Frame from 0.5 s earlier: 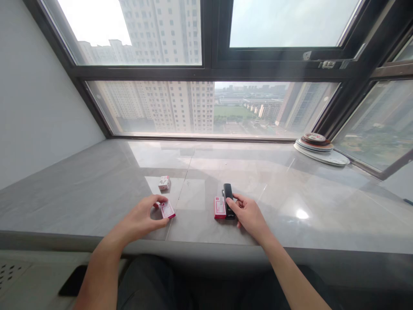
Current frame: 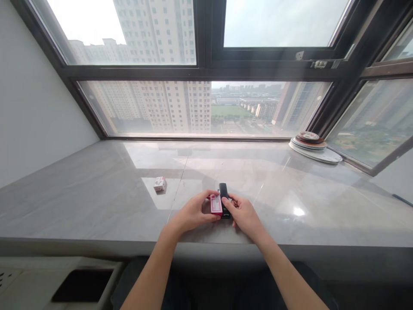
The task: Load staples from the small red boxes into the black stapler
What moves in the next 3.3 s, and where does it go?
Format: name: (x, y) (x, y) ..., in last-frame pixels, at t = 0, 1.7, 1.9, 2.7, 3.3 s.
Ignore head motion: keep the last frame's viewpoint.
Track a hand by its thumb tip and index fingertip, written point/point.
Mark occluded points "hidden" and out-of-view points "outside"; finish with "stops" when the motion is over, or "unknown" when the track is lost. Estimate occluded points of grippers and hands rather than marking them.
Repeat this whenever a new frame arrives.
black stapler: (224, 199) (288, 191) (296, 189) stops
small red staple box: (216, 204) (287, 199) (295, 197) (289, 195) (289, 195)
left hand: (221, 219)/(221, 197) (280, 189)/(270, 177) (283, 183)/(277, 176) (211, 209)/(211, 192) unknown
right hand: (225, 198)/(224, 195) (288, 207)/(291, 203) (296, 205)/(298, 198) (230, 209)/(230, 192) (230, 209)/(230, 193)

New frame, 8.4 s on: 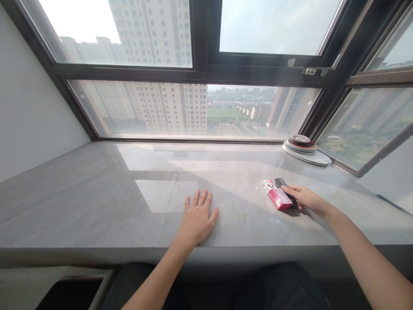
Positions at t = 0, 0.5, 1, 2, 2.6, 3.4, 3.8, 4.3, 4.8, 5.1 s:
black stapler: (286, 192) (219, 195) (230, 201) (230, 201) (226, 198) (217, 198) stops
small red staple box: (279, 197) (211, 199) (201, 197) (158, 207) stops
small red staple box: (281, 203) (211, 207) (200, 199) (180, 184) stops
small red staple box: (282, 207) (211, 210) (208, 208) (202, 203) (215, 217) (216, 218) (215, 216) stops
small white patterned box: (268, 185) (210, 187) (203, 181) stops
left hand: (217, 210)/(214, 194) (207, 199)/(204, 186) (204, 198)/(196, 183) (187, 201)/(187, 196) (217, 223)/(214, 212) (211, 227)/(208, 204) (208, 225)/(206, 215) (206, 223)/(205, 213) (206, 223)/(206, 204) (205, 223)/(205, 209)
right hand: (282, 188)/(281, 195) (217, 189)/(217, 194) (230, 195)/(231, 202) (229, 194)/(229, 196) (228, 198)/(225, 192) (241, 182)/(236, 184) (233, 207)/(233, 217) (224, 211)/(230, 218) (213, 196)/(212, 200) (206, 197)/(206, 197)

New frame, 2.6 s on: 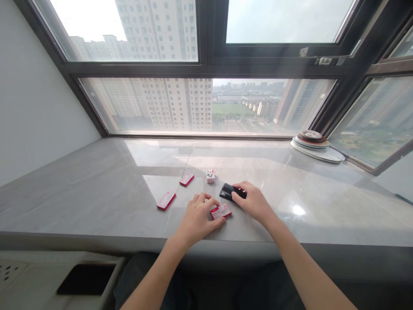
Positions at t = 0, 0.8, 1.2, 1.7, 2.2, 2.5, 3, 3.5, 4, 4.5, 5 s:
black stapler: (232, 193) (224, 192) (225, 190) stops
left hand: (223, 218)/(219, 207) (217, 221)/(214, 199) (214, 219)/(212, 209) (212, 218)/(211, 208) (211, 217)/(212, 199) (211, 217)/(211, 204) (211, 217)/(212, 198) (206, 215)/(210, 197) (203, 208)/(204, 206) (210, 202)/(210, 205) (220, 208)/(216, 195)
right hand: (233, 193)/(231, 188) (247, 178)/(242, 179) (239, 203)/(239, 212) (230, 206)/(236, 213) (219, 191)/(217, 195) (212, 192)/(211, 193) (215, 191)/(214, 194) (209, 198)/(209, 199) (229, 204)/(234, 209) (235, 202)/(243, 211) (251, 193)/(249, 185)

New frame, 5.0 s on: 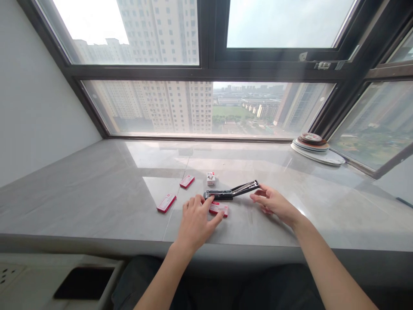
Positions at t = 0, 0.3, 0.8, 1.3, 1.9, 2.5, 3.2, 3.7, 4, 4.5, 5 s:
black stapler: (230, 193) (220, 189) (216, 192) (227, 194) (227, 193) (226, 195) (170, 189) stops
small red staple box: (187, 181) (187, 181) (187, 181) (187, 181) (190, 181) (201, 181) (180, 182) (166, 182) (157, 183) stops
small red staple box: (219, 209) (219, 209) (219, 209) (181, 206) (192, 195) hidden hidden hidden (160, 198) stops
small white patterned box: (211, 178) (211, 178) (211, 178) (211, 178) (211, 178) (209, 182) (163, 181) stops
left hand: (221, 211)/(216, 198) (223, 214)/(217, 198) (220, 215)/(218, 199) (185, 208)/(176, 209) (197, 195)/(194, 178) (211, 197)/(216, 186) (162, 193)/(167, 184) (163, 189)/(167, 182) (218, 205)/(216, 189) (220, 206)/(214, 188) unknown
right hand: (252, 195)/(250, 188) (231, 182)/(233, 181) (218, 195)/(216, 191) (226, 194)/(230, 194) (226, 193)/(227, 191) (226, 189)/(226, 188) (166, 185)/(171, 186) (207, 191)/(207, 182) (228, 205)/(229, 190) unknown

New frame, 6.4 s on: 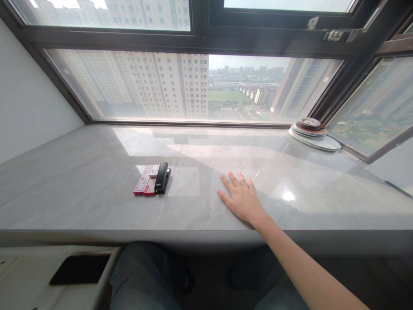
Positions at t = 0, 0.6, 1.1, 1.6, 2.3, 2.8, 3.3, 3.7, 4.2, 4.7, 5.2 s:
black stapler: (162, 177) (162, 177) (162, 177) (162, 177) (162, 177) (162, 177) (159, 179) (201, 174) (219, 177) (229, 177) (229, 176)
right hand: (221, 192)/(224, 177) (222, 192)/(224, 176) (221, 192)/(224, 176) (221, 193)/(223, 176) (222, 193)/(224, 177) (223, 194)/(225, 179) (150, 175)/(165, 159) (202, 176)/(194, 168) (209, 177)/(205, 168) (256, 167)/(252, 167) (249, 194)/(247, 187)

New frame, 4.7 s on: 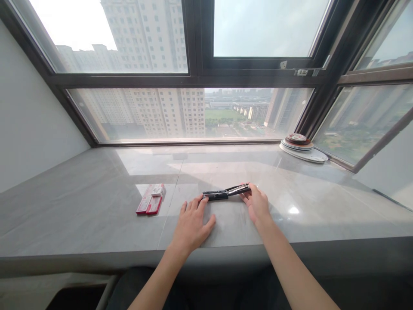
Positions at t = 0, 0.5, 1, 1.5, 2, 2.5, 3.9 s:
small red staple box: (154, 206) (154, 206) (155, 207) (211, 214) (219, 209) (218, 210) (216, 212)
left hand: (212, 215)/(211, 200) (211, 214)/(211, 199) (165, 211)/(162, 203) (204, 221)/(207, 208) (216, 217)/(217, 202) (213, 216)/(215, 205) (208, 202)/(205, 193)
right hand: (250, 182)/(246, 182) (246, 208)/(244, 201) (243, 209)/(239, 203) (231, 210)/(229, 213) (225, 206)/(235, 214) (222, 206)/(223, 209) (214, 215)/(212, 214)

